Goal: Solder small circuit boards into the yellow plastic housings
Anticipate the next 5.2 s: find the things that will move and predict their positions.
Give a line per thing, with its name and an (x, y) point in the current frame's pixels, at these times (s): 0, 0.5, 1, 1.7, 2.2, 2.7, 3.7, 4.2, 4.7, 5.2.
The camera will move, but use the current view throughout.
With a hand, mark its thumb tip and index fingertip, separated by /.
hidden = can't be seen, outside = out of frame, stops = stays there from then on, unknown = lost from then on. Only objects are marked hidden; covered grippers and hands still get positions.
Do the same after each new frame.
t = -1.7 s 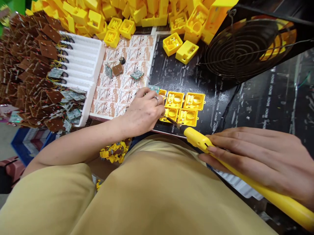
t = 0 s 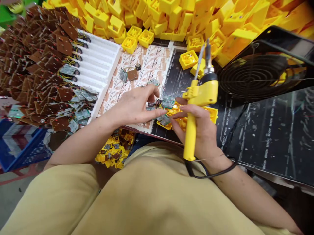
yellow soldering gun: (197, 101) (189, 99) (231, 105) hidden hidden (219, 157) (241, 115) (224, 109) (213, 94) (210, 86)
yellow plastic housing: (211, 115) (211, 115) (211, 115) (211, 115) (211, 115) (211, 115) (211, 115) (202, 114) (188, 109) (183, 112)
yellow plastic housing: (165, 124) (165, 124) (165, 126) (166, 123) hidden hidden (148, 120) stops
yellow plastic housing: (201, 129) (201, 129) (201, 129) (201, 129) (201, 129) (201, 129) (201, 129) (195, 129) (181, 124) (180, 124)
small wired circuit board: (168, 102) (168, 102) (168, 102) (168, 102) (168, 102) (168, 102) (168, 102) (166, 101) (175, 101) (175, 101)
small wired circuit board: (163, 119) (163, 119) (161, 122) (166, 118) hidden hidden (149, 119) stops
left hand: (164, 112)/(157, 101) (152, 98)/(158, 92) (161, 110)/(154, 111) (165, 113)/(165, 114) (169, 115)/(165, 117) (169, 116)/(166, 116) (161, 96)/(161, 93) (154, 96)/(153, 97) (172, 101)/(169, 104) (170, 105)/(170, 107)
right hand: (172, 119)/(177, 109) (168, 119)/(170, 107) (193, 125)/(207, 111) unknown

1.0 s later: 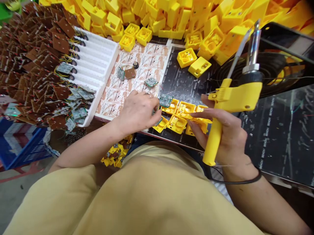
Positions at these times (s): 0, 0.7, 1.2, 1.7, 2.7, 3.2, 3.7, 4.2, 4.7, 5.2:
yellow soldering gun: (227, 104) hidden hidden (213, 156) (236, 115) (220, 108) (209, 93) (205, 85) (192, 82) (189, 76)
yellow plastic housing: (171, 106) (171, 106) (171, 106) (171, 106) (171, 106) (171, 106) hidden hidden hidden (152, 100)
yellow plastic housing: (203, 112) (203, 112) (203, 112) (203, 112) (203, 112) (200, 114) (185, 109) (180, 111) stops
yellow plastic housing: (161, 125) (160, 123) hidden hidden (144, 119) stops
yellow plastic housing: (195, 129) (195, 129) (195, 129) (195, 129) (195, 129) (192, 128) (178, 123) stops
small wired circuit board: (165, 101) (165, 101) (165, 101) (165, 101) (165, 101) (163, 100) (171, 100) (172, 100) (172, 101) (171, 99)
small wired circuit board: (158, 121) (161, 117) hidden hidden (145, 118) stops
left hand: (158, 109)/(152, 110) (161, 112)/(161, 113) (165, 114)/(163, 116) (166, 115)/(163, 115) (158, 95)/(157, 92) (150, 95)/(150, 96) (168, 100)/(165, 103) (166, 104)/(167, 106) (159, 103)/(164, 100) (159, 93)/(159, 96)

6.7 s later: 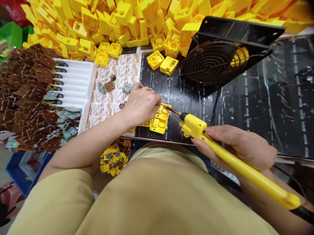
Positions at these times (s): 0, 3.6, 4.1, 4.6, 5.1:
yellow soldering gun: (204, 136) (212, 137) (210, 126) (209, 117) (179, 107)
small wired circuit board: (128, 88) (128, 88) (124, 87) (122, 86) (139, 113)
left hand: (156, 102)/(154, 107) (153, 110)/(152, 115) (147, 94)/(150, 96) (126, 93)/(128, 85) (139, 126)/(136, 114)
right hand: (193, 141)/(198, 136) (205, 149)/(210, 146) unknown

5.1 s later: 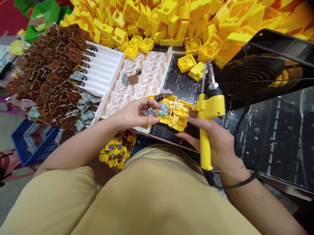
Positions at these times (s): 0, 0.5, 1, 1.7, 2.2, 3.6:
yellow soldering gun: (207, 112) (190, 109) (201, 109) (236, 121) (227, 160) (226, 158)
left hand: (163, 123)/(158, 110) (166, 123)/(161, 119) (171, 122)/(170, 124) (170, 115)/(168, 116) (173, 114)/(170, 116) (175, 114)/(169, 116)
right hand: (178, 133)/(185, 121) (170, 123)/(176, 117) (177, 124)/(187, 119) (203, 134)/(209, 127) (212, 167)/(226, 152) (219, 163)/(219, 165)

